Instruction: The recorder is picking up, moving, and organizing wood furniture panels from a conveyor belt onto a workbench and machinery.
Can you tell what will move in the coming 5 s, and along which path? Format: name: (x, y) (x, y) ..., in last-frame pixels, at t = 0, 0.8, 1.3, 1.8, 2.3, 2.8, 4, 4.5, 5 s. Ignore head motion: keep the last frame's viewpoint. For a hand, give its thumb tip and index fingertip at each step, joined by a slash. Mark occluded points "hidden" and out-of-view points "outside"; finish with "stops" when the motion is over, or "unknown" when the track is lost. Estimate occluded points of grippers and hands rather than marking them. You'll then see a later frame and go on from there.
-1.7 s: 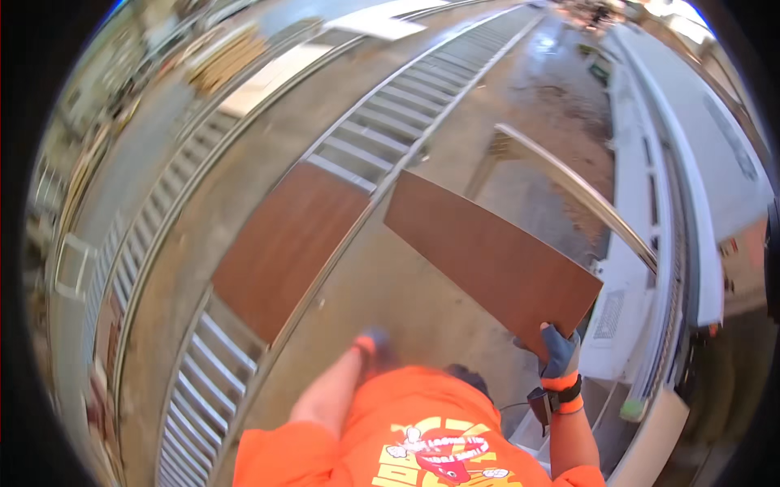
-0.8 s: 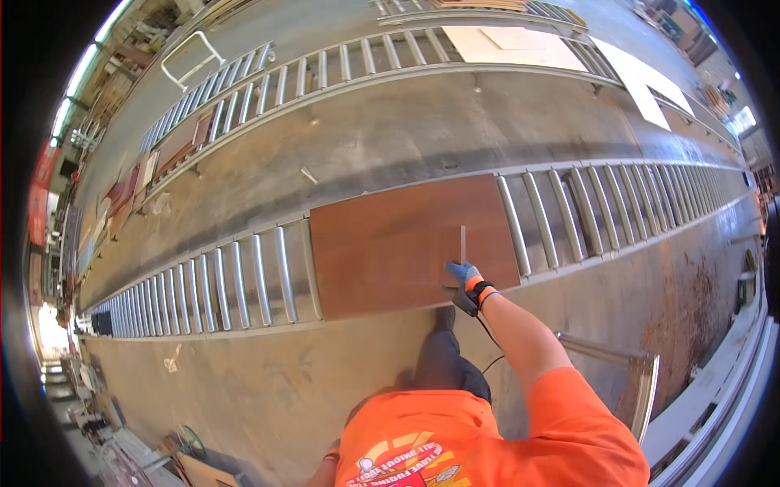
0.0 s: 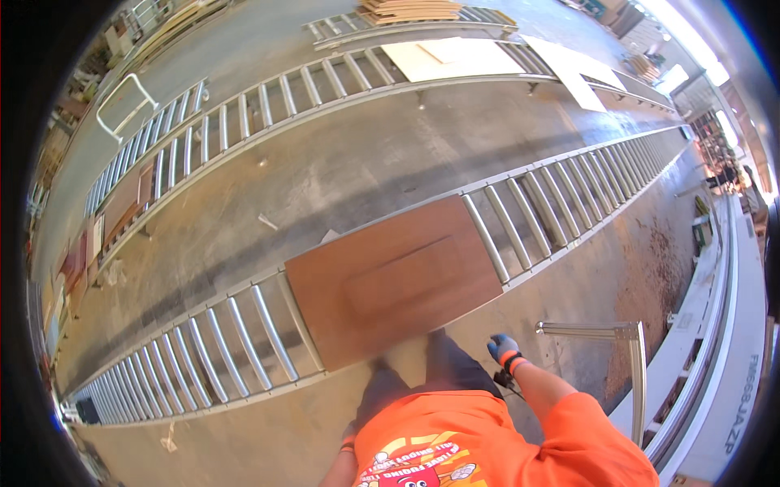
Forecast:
left hand: (361, 421)/(363, 422) (351, 405)/(347, 403) (347, 402)/(345, 400) (366, 362)/(361, 356) (468, 357)/(468, 348) (516, 356)/(513, 352) (607, 421)/(608, 416) (541, 431)/(539, 426) (453, 472)/(450, 468)
right hand: (486, 343)/(490, 337) (494, 401)/(497, 394) (508, 391)/(508, 385) (494, 418)/(491, 408) (472, 465)/(466, 467) (476, 467)/(469, 462) (606, 461)/(605, 453) (589, 462)/(585, 461) outside

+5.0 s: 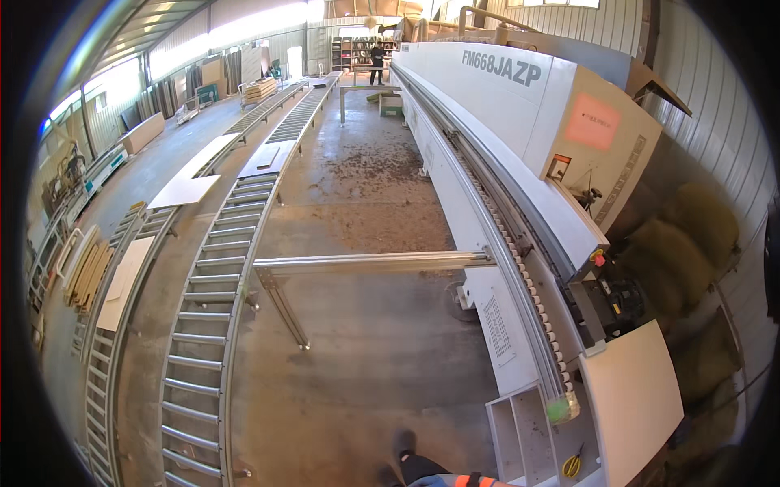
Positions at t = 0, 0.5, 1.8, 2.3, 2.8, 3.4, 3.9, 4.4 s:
short brown wood slat: hidden hidden hidden hidden (601, 351) (597, 351) (605, 365) (630, 414)
left hand: outside outside outside/(452, 485) (432, 483)/(432, 481) outside outside outside outside
right hand: outside outside (555, 465)/(551, 459) (597, 414)/(614, 398) (595, 405)/(615, 389) (592, 381)/(606, 359) (600, 409)/(616, 388) (625, 460)/(639, 445)

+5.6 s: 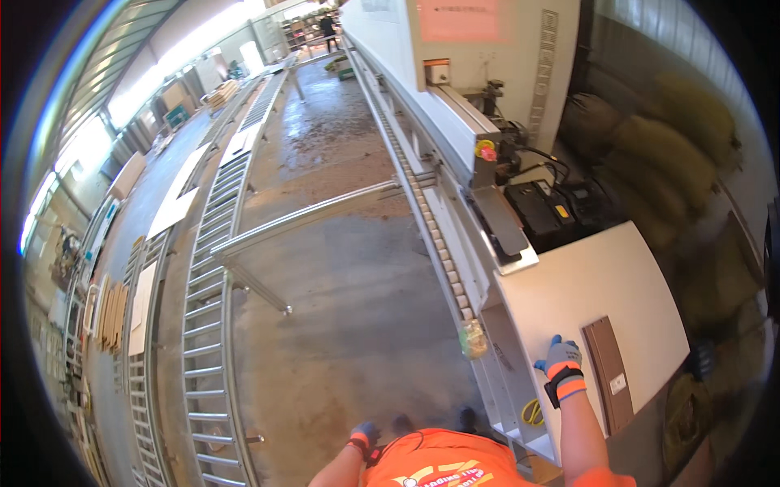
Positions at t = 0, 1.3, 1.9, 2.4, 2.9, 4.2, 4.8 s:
short brown wood slat: (608, 373) (608, 373) (608, 373) (608, 373) (606, 361) (622, 364) (622, 364)
short brown wood slat: hidden (545, 313) (569, 365) (615, 363) (611, 357) (628, 360) (628, 360)
wider brown wood slat: hidden hidden hidden hidden hidden (522, 255) (538, 293)
left hand: (370, 442)/(372, 440) (363, 449)/(365, 445) (368, 425)/(373, 421) (371, 433)/(375, 426) (369, 438)/(376, 433) (377, 453)/(376, 450) (363, 457)/(363, 454)
right hand: (536, 366)/(559, 344) (550, 377)/(569, 349) (558, 397)/(581, 368) (606, 395)/(627, 368) (600, 394)/(625, 362) (525, 293)/(542, 256) (549, 349)/(561, 319)

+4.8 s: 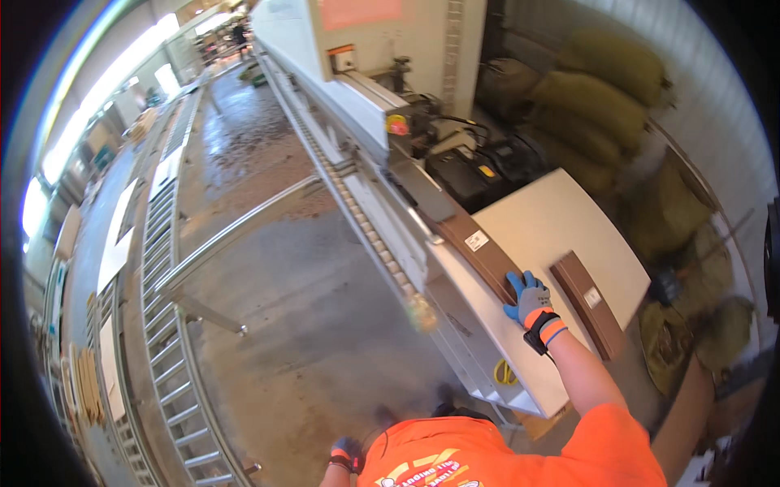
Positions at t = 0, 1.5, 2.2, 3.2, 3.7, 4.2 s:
short brown wood slat: (581, 309) (585, 285) (605, 268) hidden hidden hidden
short brown wood slat: (587, 303) (590, 280) (611, 264) (607, 281) stops
wider brown wood slat: (484, 256) (592, 300) stops
short brown wood slat: hidden hidden hidden (460, 216) (471, 230) (528, 291)
left hand: (358, 456)/(357, 452) (357, 435)/(361, 430) (365, 436)/(364, 432) (377, 416)/(377, 412) (358, 425)/(364, 424) (368, 392)/(373, 394)
right hand: (508, 308)/(513, 276) (587, 314)/(601, 281) (609, 291)/(619, 264) (500, 248)/(505, 209) (476, 258)/(487, 224) (552, 356)/(570, 324)

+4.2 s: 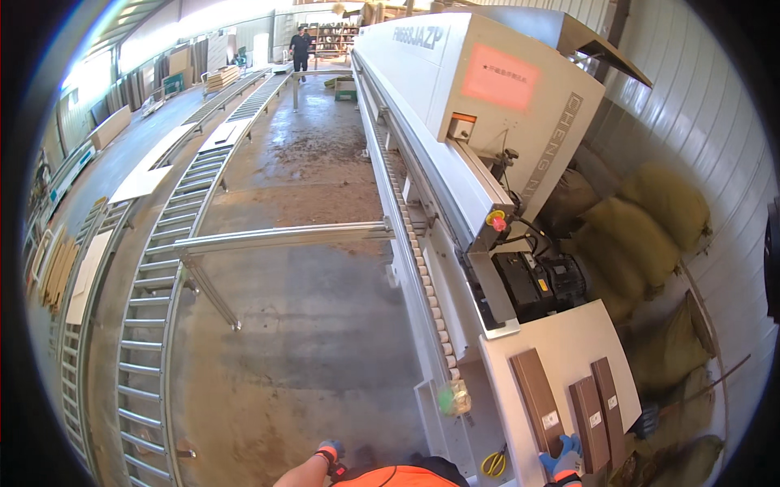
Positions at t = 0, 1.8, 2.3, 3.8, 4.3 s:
short brown wood slat: (609, 408) (606, 395) (604, 393) (612, 394) hidden
short brown wood slat: (537, 401) (607, 393) (605, 391) (615, 392) (621, 402)
left hand: (345, 445)/(349, 448) (362, 476)/(352, 476) (363, 473)/(354, 472) stops
right hand: (541, 460)/(565, 436) (602, 423)/(617, 401) (601, 423)/(617, 400) (605, 417)/(620, 386) (593, 404)/(612, 375)

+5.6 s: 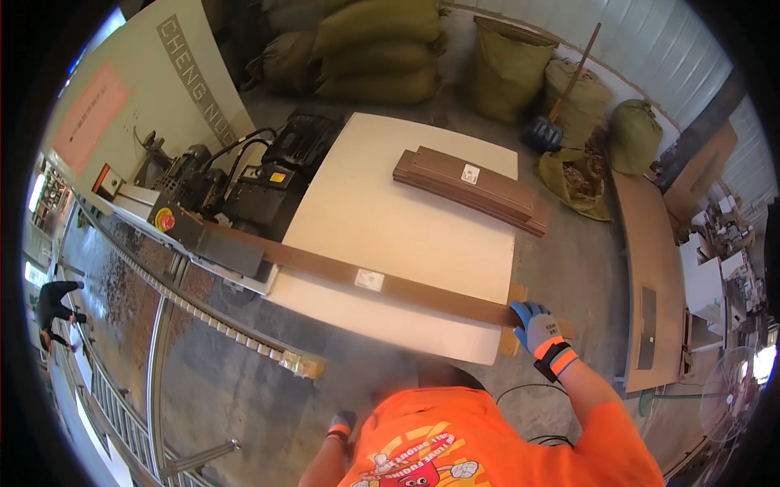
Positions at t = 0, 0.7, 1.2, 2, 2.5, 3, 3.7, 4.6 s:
long brown wood strip: (360, 279) (435, 260) (448, 241) (458, 210) (459, 202) (445, 188) (402, 189) (402, 189)
narrow brown wood strip: hidden hidden hidden hidden hidden hidden (273, 243) (307, 245)
left hand: (354, 419)/(353, 419) (360, 401)/(358, 404) (351, 412)/(352, 411) (359, 424)/(354, 429) (372, 428)/(366, 431) (370, 430)/(370, 433) (374, 429)/(373, 430) (385, 445)/(387, 445)
right hand: (522, 330)/(519, 305) (587, 339)/(585, 318) (506, 281)/(501, 258) (500, 233)/(495, 217) (510, 229)/(504, 211) (513, 220)/(507, 201) (367, 276)/(352, 257) (351, 265)/(334, 233)

